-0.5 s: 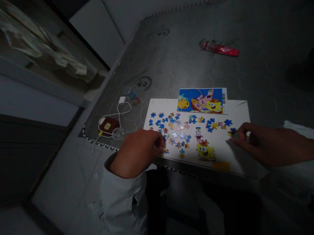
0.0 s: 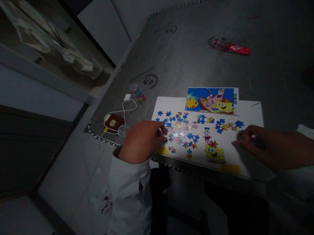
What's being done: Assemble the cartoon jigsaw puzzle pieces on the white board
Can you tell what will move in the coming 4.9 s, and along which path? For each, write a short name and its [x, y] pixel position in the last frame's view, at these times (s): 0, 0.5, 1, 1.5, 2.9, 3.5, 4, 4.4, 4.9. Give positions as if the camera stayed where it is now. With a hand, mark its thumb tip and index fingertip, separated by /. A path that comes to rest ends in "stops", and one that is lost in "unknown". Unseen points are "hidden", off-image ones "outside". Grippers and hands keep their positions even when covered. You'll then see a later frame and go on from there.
left hand: [162, 138]/[165, 135] [155, 140]/[156, 138] [156, 133]/[156, 130] [158, 130]/[159, 127] [166, 122]/[161, 124] [162, 118]/[157, 122] [159, 130]/[159, 128] [160, 141]/[163, 135] [158, 141]/[163, 137]
right hand: [237, 142]/[247, 145] [235, 142]/[246, 146] [233, 141]/[244, 145] [233, 142]/[245, 145] [232, 141]/[245, 145] [233, 143]/[243, 146] [233, 142]/[243, 145] [229, 142]/[239, 145] [228, 142]/[240, 146]

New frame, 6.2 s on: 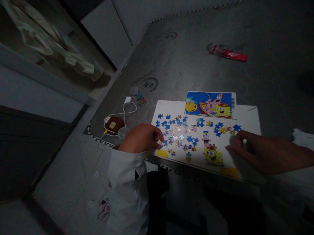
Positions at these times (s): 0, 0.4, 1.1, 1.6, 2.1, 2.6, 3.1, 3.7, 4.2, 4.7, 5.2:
blue and pink jigsaw piece: [160, 142] [160, 143] [198, 139] [208, 136] [207, 136] [207, 135] [207, 134] [208, 134] [212, 134] stops
left hand: [156, 147]/[160, 143] [157, 147]/[161, 142] [195, 138]/[200, 140] [205, 138]/[206, 135] [207, 141]/[204, 131] [207, 141]/[204, 131] [206, 141]/[204, 132] [206, 141]/[204, 132] [192, 132]/[192, 123] [168, 125]/[166, 120] [156, 129]/[157, 126]
right hand: [228, 146]/[237, 148] [227, 146]/[237, 148] [216, 148]/[218, 147] [216, 134]/[215, 138] [217, 131]/[218, 136] [213, 130]/[214, 134] [212, 132]/[217, 137] [213, 131]/[217, 136] [221, 130]/[227, 138] [220, 127]/[223, 136] [213, 131]/[220, 138]

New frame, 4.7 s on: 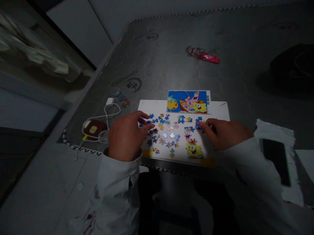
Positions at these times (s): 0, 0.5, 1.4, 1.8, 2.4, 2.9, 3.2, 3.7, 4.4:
left hand: [150, 125]/[149, 120] [139, 130]/[140, 127] [140, 134]/[139, 135] [147, 134]/[146, 132] [138, 128]/[134, 129] [139, 131]/[138, 131] [140, 131]/[138, 131] [139, 130]/[138, 132] [155, 122]/[154, 125]
right hand: [199, 122]/[202, 131] [193, 127]/[201, 132] [195, 127]/[203, 131] [195, 126]/[202, 131] [199, 125]/[205, 130] [200, 124]/[205, 130] [200, 124]/[206, 129] [202, 123]/[206, 130] [210, 122]/[215, 129]

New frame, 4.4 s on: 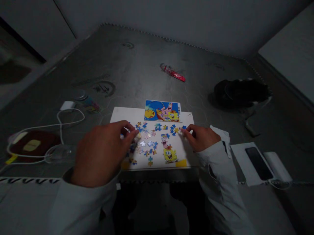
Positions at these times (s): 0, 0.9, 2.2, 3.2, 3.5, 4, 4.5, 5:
left hand: [133, 131]/[132, 135] [145, 142]/[143, 140] [144, 146]/[144, 142] [120, 149]/[125, 142] [116, 155]/[122, 148] [122, 152]/[124, 147] [126, 162]/[132, 153] [122, 166]/[132, 158]
right hand: [181, 129]/[185, 136] [193, 140]/[194, 147] [187, 140]/[188, 145] [184, 137]/[186, 144] [181, 138]/[184, 145] [181, 138]/[184, 147] unknown

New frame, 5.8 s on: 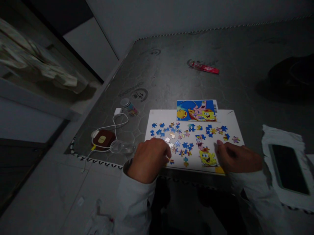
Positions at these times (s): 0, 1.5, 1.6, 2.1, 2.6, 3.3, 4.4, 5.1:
left hand: [164, 160]/[169, 158] [172, 159]/[177, 156] [172, 158]/[178, 157] [174, 159]/[177, 159] [177, 158]/[178, 164] [178, 155]/[178, 160] [182, 153]/[180, 154] [179, 155]/[180, 153]

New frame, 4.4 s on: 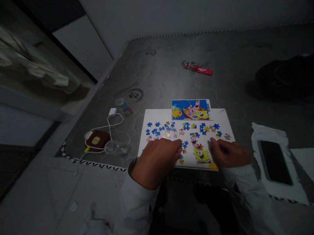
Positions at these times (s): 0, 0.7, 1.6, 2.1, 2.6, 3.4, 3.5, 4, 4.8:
left hand: [178, 151]/[176, 153] [175, 153]/[175, 151] [182, 149]/[180, 151] [178, 158]/[177, 154] [181, 160]/[179, 153] [174, 158]/[174, 154] [171, 155]/[171, 153] [166, 154]/[166, 152] [160, 159]/[160, 155]

